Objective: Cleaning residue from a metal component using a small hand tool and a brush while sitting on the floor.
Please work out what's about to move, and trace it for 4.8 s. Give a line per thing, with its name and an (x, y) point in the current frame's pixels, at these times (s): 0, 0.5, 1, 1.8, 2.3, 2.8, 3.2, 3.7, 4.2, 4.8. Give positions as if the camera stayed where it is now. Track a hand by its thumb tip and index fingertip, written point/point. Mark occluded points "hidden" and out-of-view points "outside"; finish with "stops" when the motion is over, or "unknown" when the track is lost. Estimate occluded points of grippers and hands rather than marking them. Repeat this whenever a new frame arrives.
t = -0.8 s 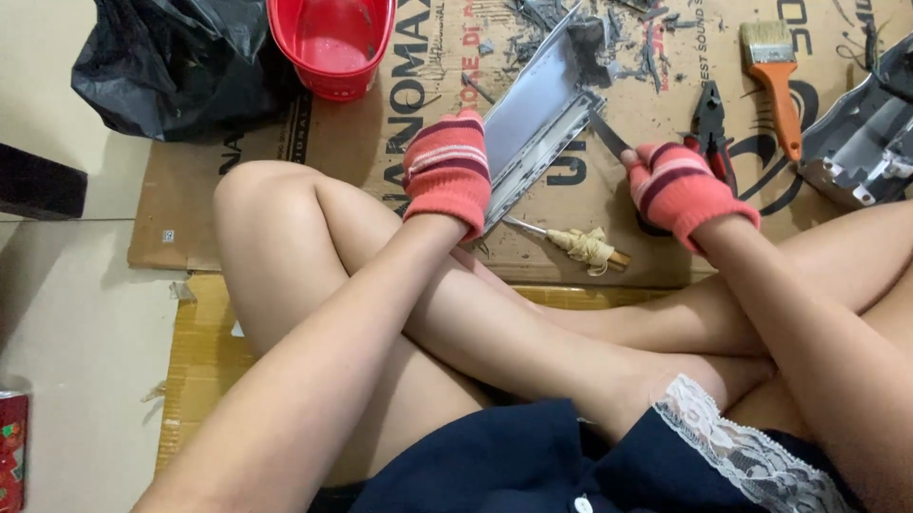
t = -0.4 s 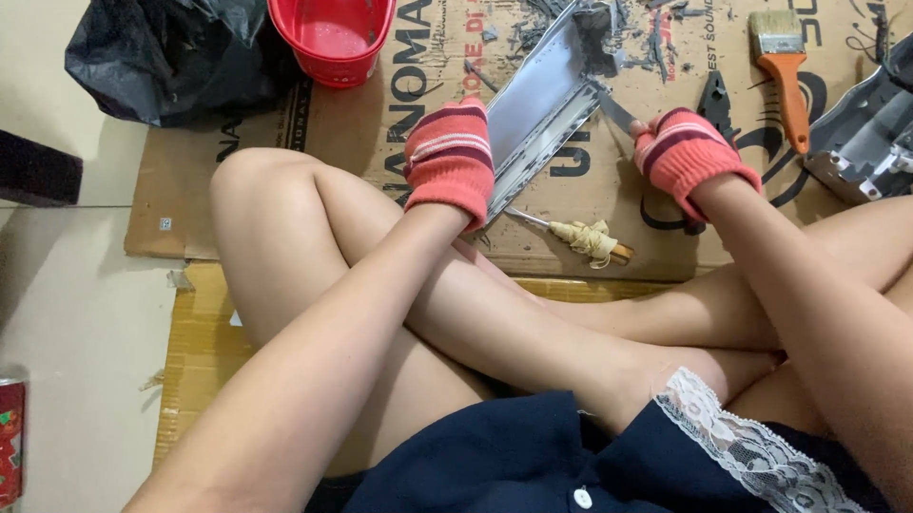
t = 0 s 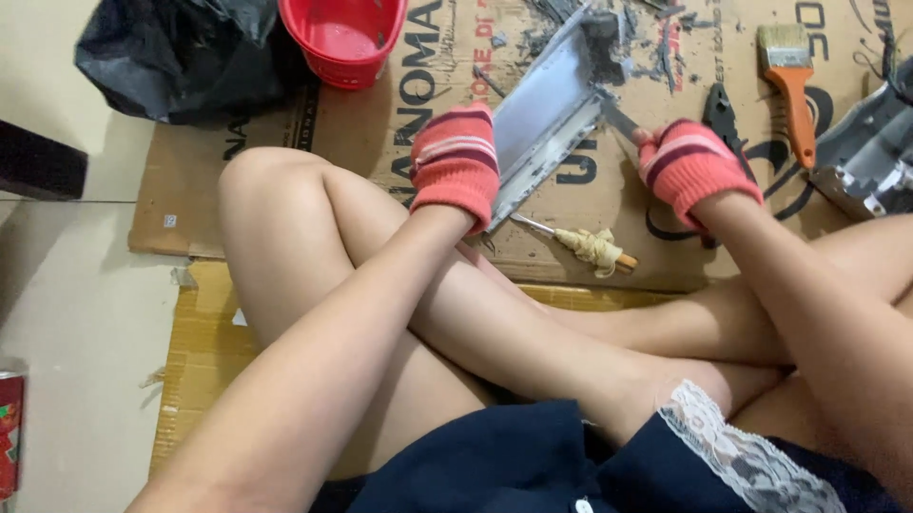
small flat metal scraper blade: (625, 124) (623, 128) (617, 141) (624, 135) (625, 134) (622, 135) (613, 151) (603, 156) (609, 148) (580, 186)
left hand: (494, 175)/(486, 159) (494, 171)/(485, 156) (492, 167)/(484, 153) (491, 163)/(484, 149) stops
right hand: (635, 151)/(654, 172) (635, 151)/(644, 174) (637, 153)/(648, 170) (658, 149)/(671, 167) (643, 147)/(658, 162) (634, 151)/(650, 164) (631, 162)/(649, 176) (623, 168)/(634, 186) (624, 164)/(639, 177) (607, 197)/(613, 211)

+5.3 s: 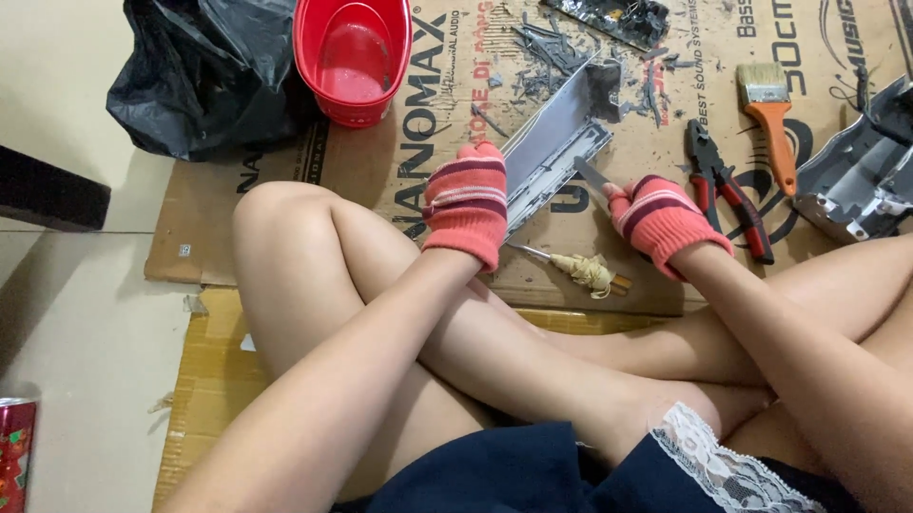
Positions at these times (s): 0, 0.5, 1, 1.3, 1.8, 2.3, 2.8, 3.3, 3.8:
small flat metal scraper blade: (595, 178) (596, 181) (601, 178) (578, 202) (588, 190) (580, 199) (595, 186) (591, 190) (591, 200)
left hand: (486, 179)/(480, 170) (486, 175)/(482, 165) (490, 172)/(485, 164) (489, 169)/(485, 162) (488, 165)/(483, 159) (489, 161)/(485, 159) (488, 160)/(483, 160) (495, 167)/(490, 169) (492, 167)/(488, 173)
right hand: (608, 200)/(617, 215) (610, 199)/(619, 221) (604, 196)/(622, 218) (603, 210)/(608, 231) (611, 208)/(615, 230) (604, 219)/(610, 237) (606, 209)/(621, 231) (609, 206)/(622, 226) (612, 217)/(621, 236)

